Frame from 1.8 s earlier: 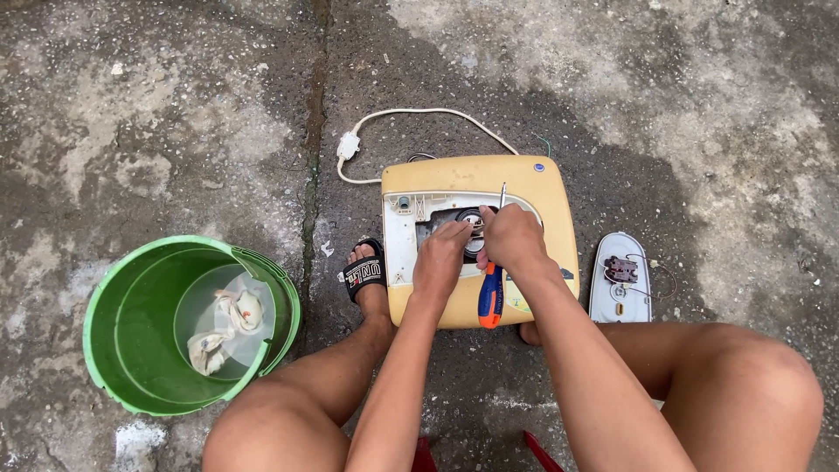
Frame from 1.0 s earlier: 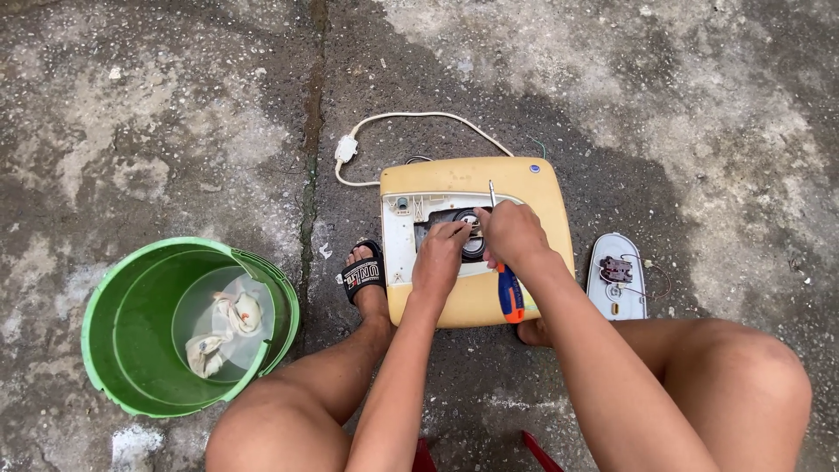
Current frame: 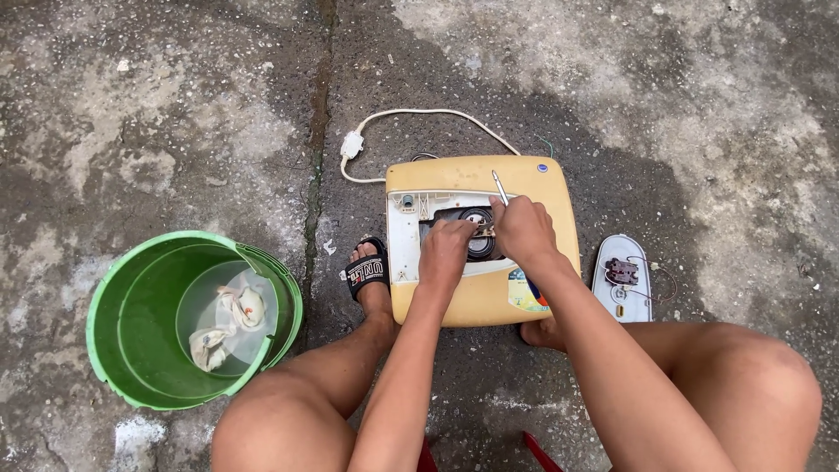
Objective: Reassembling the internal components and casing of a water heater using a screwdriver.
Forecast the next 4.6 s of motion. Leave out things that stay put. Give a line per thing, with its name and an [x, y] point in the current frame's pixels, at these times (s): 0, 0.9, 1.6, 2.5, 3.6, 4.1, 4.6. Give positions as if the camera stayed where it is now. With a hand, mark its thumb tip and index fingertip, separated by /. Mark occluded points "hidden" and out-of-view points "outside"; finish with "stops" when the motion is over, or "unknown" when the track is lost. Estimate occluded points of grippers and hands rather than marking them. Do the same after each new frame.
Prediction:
blue and orange screwdriver: [522, 244] [522, 233] [525, 245] [530, 229] [536, 243] [539, 229] [536, 228]
right hand: [497, 200]/[505, 226] [507, 199]/[516, 215] [497, 196]/[514, 214] [503, 191]/[512, 207] [518, 198]/[523, 220] [514, 192]/[519, 213] [512, 197]/[517, 213]

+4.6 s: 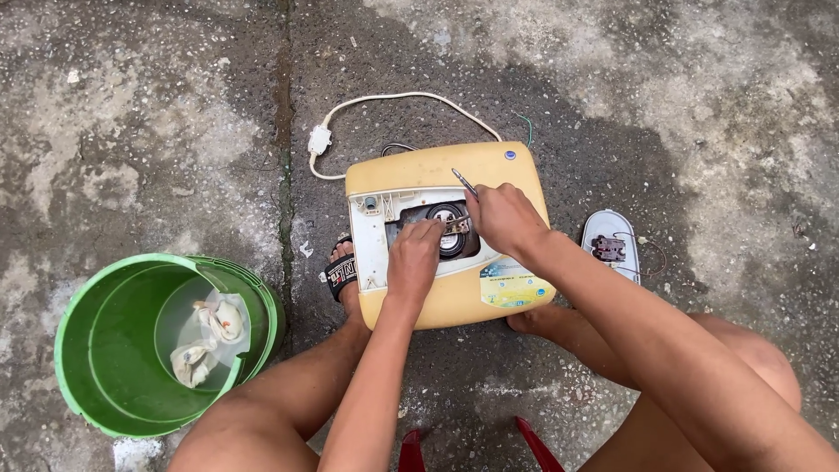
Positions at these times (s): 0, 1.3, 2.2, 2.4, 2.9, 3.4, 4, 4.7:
blue and orange screwdriver: [503, 226] [501, 204] [481, 248] [490, 242] [502, 202] [493, 244] [482, 253] [486, 243]
right hand: [474, 195]/[483, 210] [456, 191]/[471, 199] [465, 202]/[472, 225] [464, 201]/[474, 218] [457, 206]/[468, 199] [462, 200]/[475, 221] [477, 198]/[465, 235] [471, 194]/[462, 235]

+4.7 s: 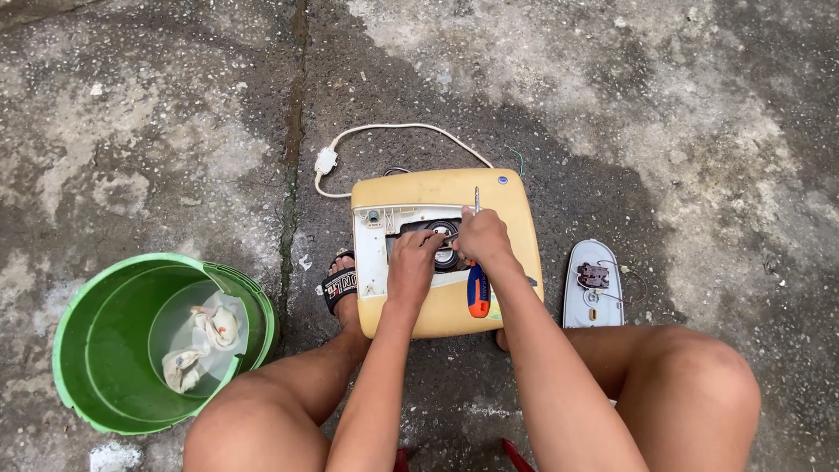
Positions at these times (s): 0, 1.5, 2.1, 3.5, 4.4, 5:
blue and orange screwdriver: [478, 257] [482, 262] [464, 251] [481, 260] [495, 243] [484, 246]
right hand: [466, 212]/[456, 249] [464, 220]/[463, 249] [449, 212]/[455, 231] [446, 226]/[451, 255] [461, 222]/[476, 230] [451, 216]/[460, 219]

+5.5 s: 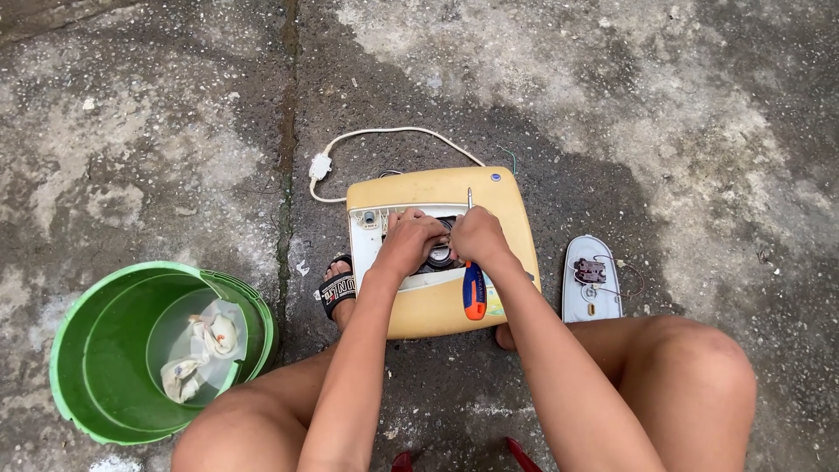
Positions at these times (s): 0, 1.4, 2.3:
blue and orange screwdriver: [473, 257] [477, 245] [480, 223]
right hand: [457, 223]/[453, 249] [445, 211]/[460, 217] [440, 227]/[450, 219]

